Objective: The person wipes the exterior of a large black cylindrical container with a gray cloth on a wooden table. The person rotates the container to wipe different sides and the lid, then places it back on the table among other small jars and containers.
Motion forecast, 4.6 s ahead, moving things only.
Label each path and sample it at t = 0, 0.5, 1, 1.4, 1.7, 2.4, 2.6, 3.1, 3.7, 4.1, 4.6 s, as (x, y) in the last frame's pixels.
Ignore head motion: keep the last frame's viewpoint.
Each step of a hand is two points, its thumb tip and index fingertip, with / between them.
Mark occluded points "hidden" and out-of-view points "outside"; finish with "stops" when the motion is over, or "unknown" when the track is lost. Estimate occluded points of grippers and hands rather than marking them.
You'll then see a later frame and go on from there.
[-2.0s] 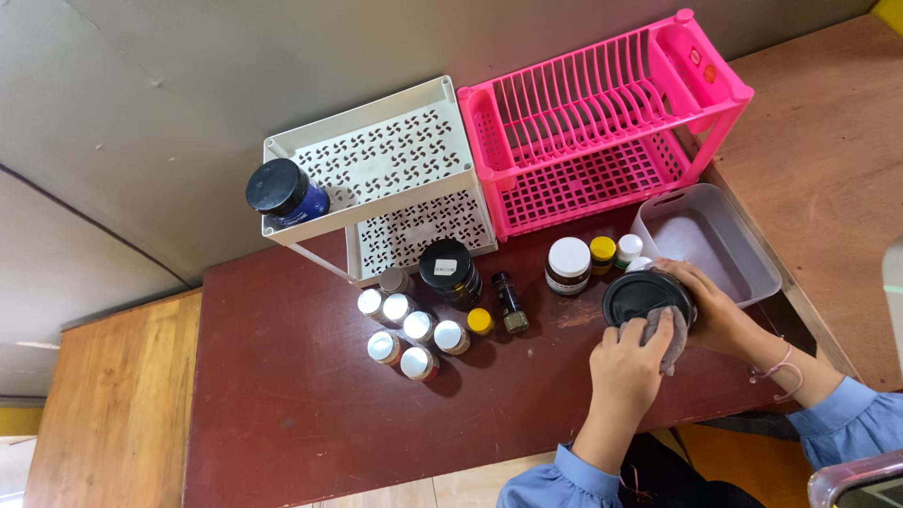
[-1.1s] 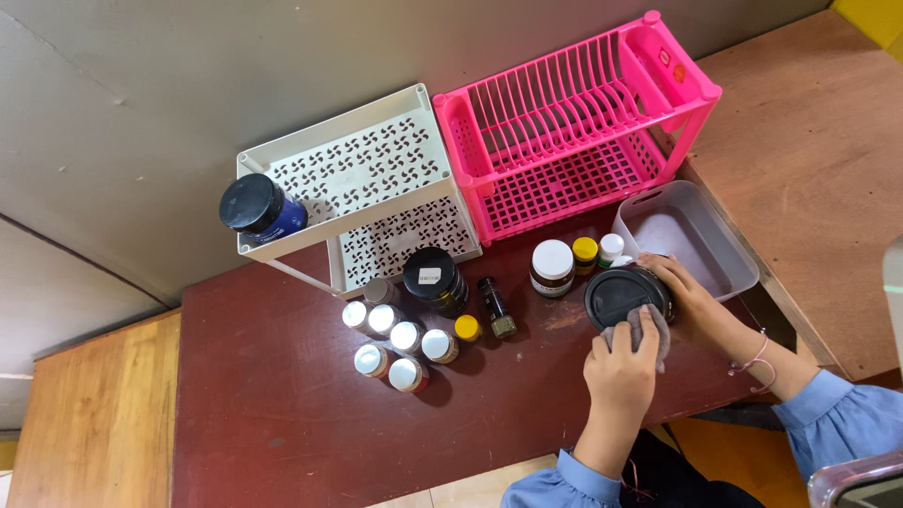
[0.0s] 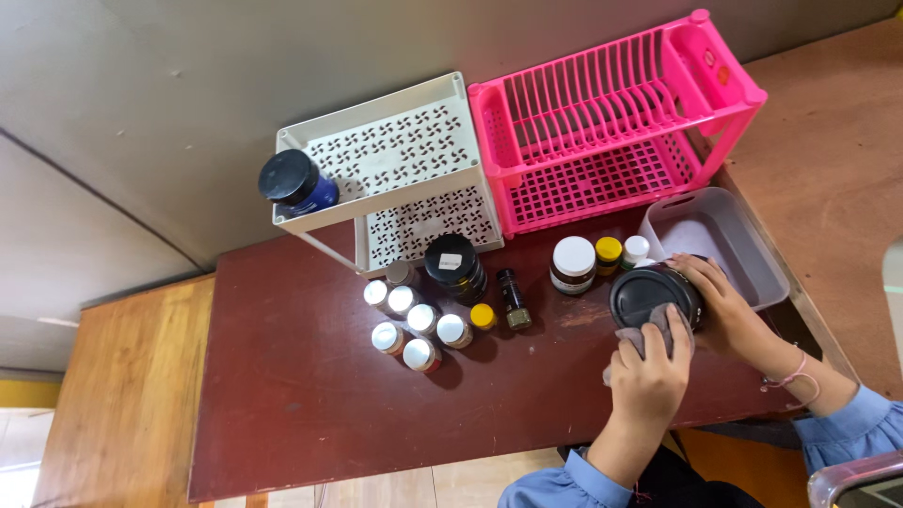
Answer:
gray cloth: (649, 330) (634, 326) (643, 338) (633, 326) (645, 324) (628, 311) (612, 303) (640, 312) (616, 303) (646, 314) (656, 315)
left hand: (663, 337)/(667, 308) (651, 329)/(658, 300) (670, 342)/(677, 316) (655, 326)/(660, 305) (672, 330)/(676, 301) (650, 318)/(667, 287) (626, 307)/(640, 276) (653, 333)/(666, 294) (623, 327)/(639, 285) (650, 335)/(674, 300) (662, 341)/(680, 300)
right hand: (678, 329)/(678, 264) (673, 341)/(675, 265) (678, 343)/(674, 262) (675, 345)/(673, 264) (675, 337)/(677, 260) (668, 346)/(676, 263) stops

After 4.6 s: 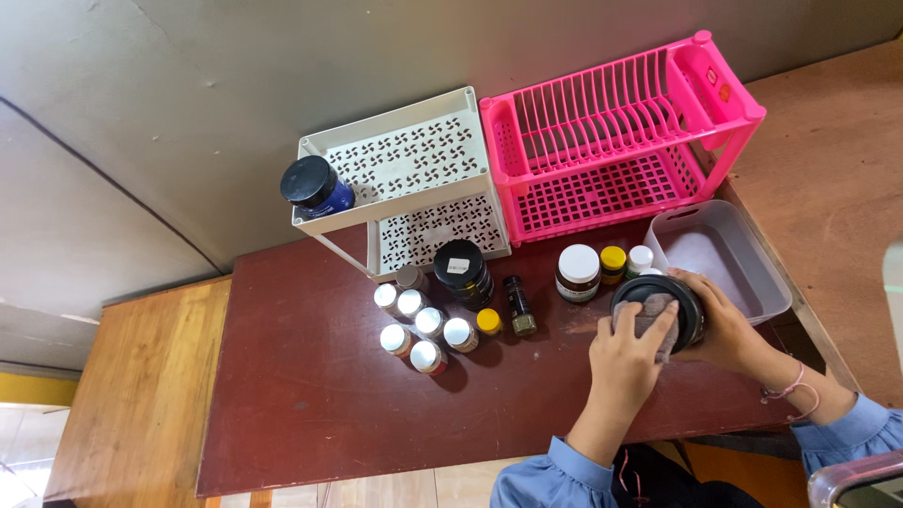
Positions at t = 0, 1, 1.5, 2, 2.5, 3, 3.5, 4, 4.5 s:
large black container with maroon label: (662, 309) (658, 316) (654, 312) (656, 318) (655, 321) stops
gray cloth: (653, 320) (618, 316) (655, 327) (621, 313) (618, 313) (632, 326) (647, 335) (602, 320) (622, 326)
left hand: (660, 347)/(676, 306) (629, 330)/(608, 290) (651, 349)/(660, 318) (632, 328)/(616, 298) (623, 335)/(612, 300) (632, 336)/(628, 307) (653, 349)/(646, 319) (611, 334)/(596, 301) (628, 341)/(617, 309)
right hand: (663, 353)/(675, 273) (664, 354)/(666, 280) (662, 349)/(667, 278) (662, 358)/(660, 281) (657, 358)/(658, 283) stops

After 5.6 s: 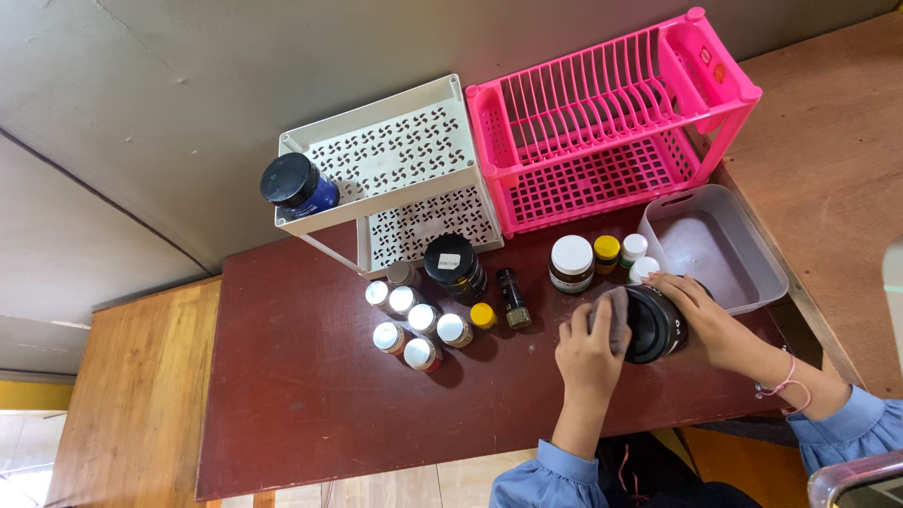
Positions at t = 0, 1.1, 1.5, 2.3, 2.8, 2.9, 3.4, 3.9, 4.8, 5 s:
gray cloth: (612, 313) (615, 321) (634, 329) (620, 343) (642, 346) (653, 348) (609, 324) (646, 342) (645, 337) (627, 325)
left hand: (624, 328)/(605, 298) (617, 333)/(618, 299) (632, 348)/(634, 310) (624, 360)/(628, 328) (649, 358)/(656, 332) (651, 362)/(666, 335) (603, 336)/(608, 306) (644, 351)/(661, 328) (654, 354)/(653, 318) (625, 332)/(631, 307)

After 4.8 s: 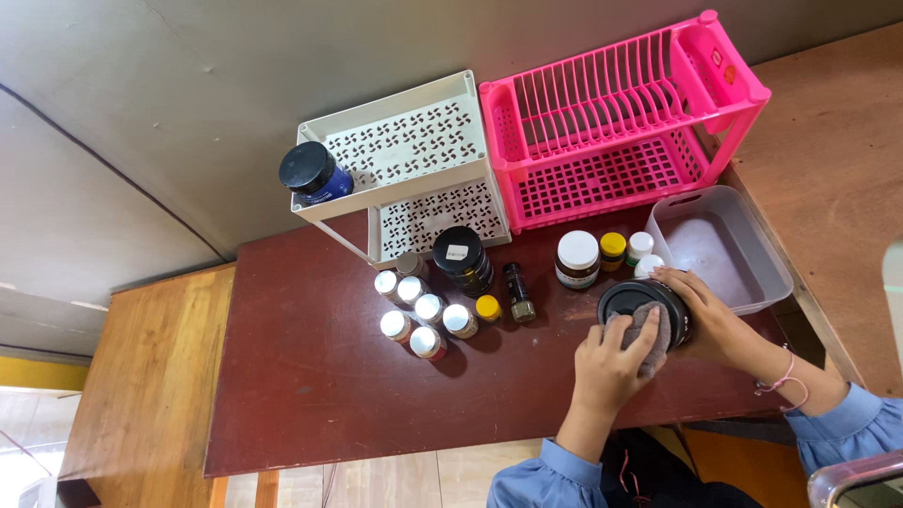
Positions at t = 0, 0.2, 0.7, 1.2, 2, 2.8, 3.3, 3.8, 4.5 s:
gray cloth: (649, 334) (631, 322) (628, 322) (630, 332) (628, 333) (638, 341) (619, 342) (627, 359) (613, 357)
left hand: (657, 352)/(657, 315) (629, 330)/(636, 304) (634, 336)/(632, 301) (635, 341)/(630, 307) (631, 342)/(629, 308) (645, 359)/(653, 320) (630, 356)/(622, 320) (641, 373)/(633, 338) (627, 372)/(615, 336)
right hand: (663, 352)/(657, 275) (657, 349)/(655, 275) (648, 347)/(658, 274) (651, 344)/(648, 276) (648, 346)/(649, 273) (652, 344)/(646, 273) (651, 347)/(640, 278) (654, 349)/(636, 278) (661, 333)/(637, 277)

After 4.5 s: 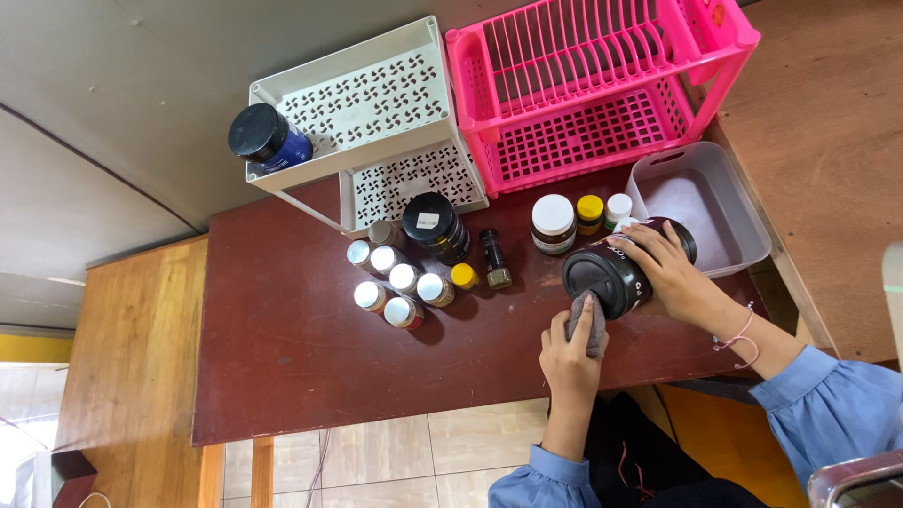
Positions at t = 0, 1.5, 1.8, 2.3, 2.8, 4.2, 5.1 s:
gray cloth: (588, 322) (608, 317) (579, 307) (596, 313) (603, 304) (585, 296) (600, 279)
left hand: (603, 337)/(590, 301) (621, 330)/(606, 292) (593, 321)/(573, 287) (613, 328)/(590, 291) (613, 326)/(609, 279) (593, 311)/(585, 272) (607, 300)/(613, 253)
right hand: (639, 297)/(613, 240) (631, 309)/(621, 233) (634, 312)/(613, 241) (631, 313)/(614, 243) (626, 310)/(620, 238) (635, 314)/(628, 237) (638, 313)/(641, 233)

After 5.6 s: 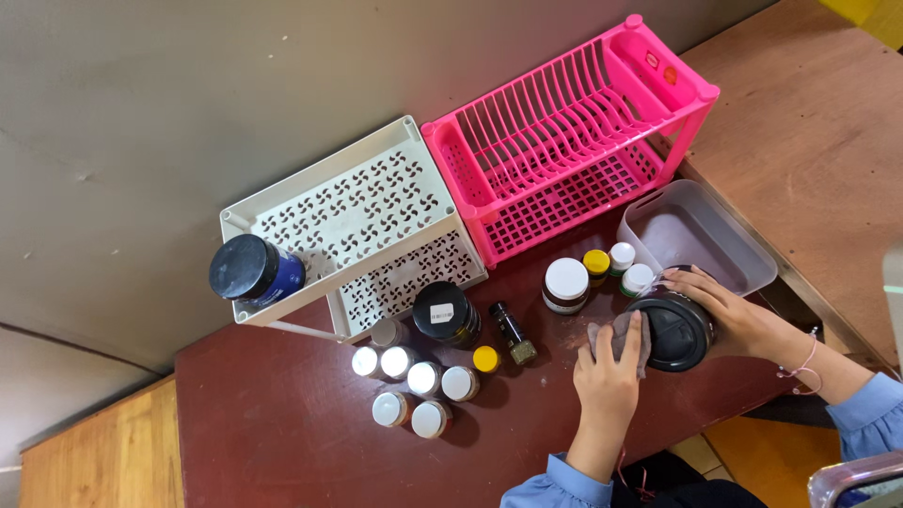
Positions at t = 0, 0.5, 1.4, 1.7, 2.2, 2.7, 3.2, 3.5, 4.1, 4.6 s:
large black container with maroon label: (673, 323) (674, 314) (691, 305) (685, 299) (692, 300) (691, 296) (684, 296) (677, 301) (683, 296) (667, 301)
gray cloth: (624, 340) (650, 349) (635, 335) (686, 361) (643, 321) (662, 329) (684, 351) (625, 317) (651, 328) (688, 359)
left hand: (628, 353)/(637, 316) (662, 373)/(668, 331) (641, 355)/(647, 313) (693, 368)/(713, 342) (649, 336)/(669, 301) (666, 340)/(692, 313) (689, 365)/(713, 338) (635, 329)/(630, 293) (648, 332)/(650, 295) (705, 364)/(692, 333)
right hand: (689, 359)/(668, 285) (694, 350)/(674, 281) (699, 331)/(691, 284) (700, 326)/(688, 286) (696, 327)/(697, 274) (696, 324)/(700, 268) (694, 320)/(693, 271) (689, 322)/(679, 272) (686, 329)/(682, 269) (684, 338)/(674, 279)

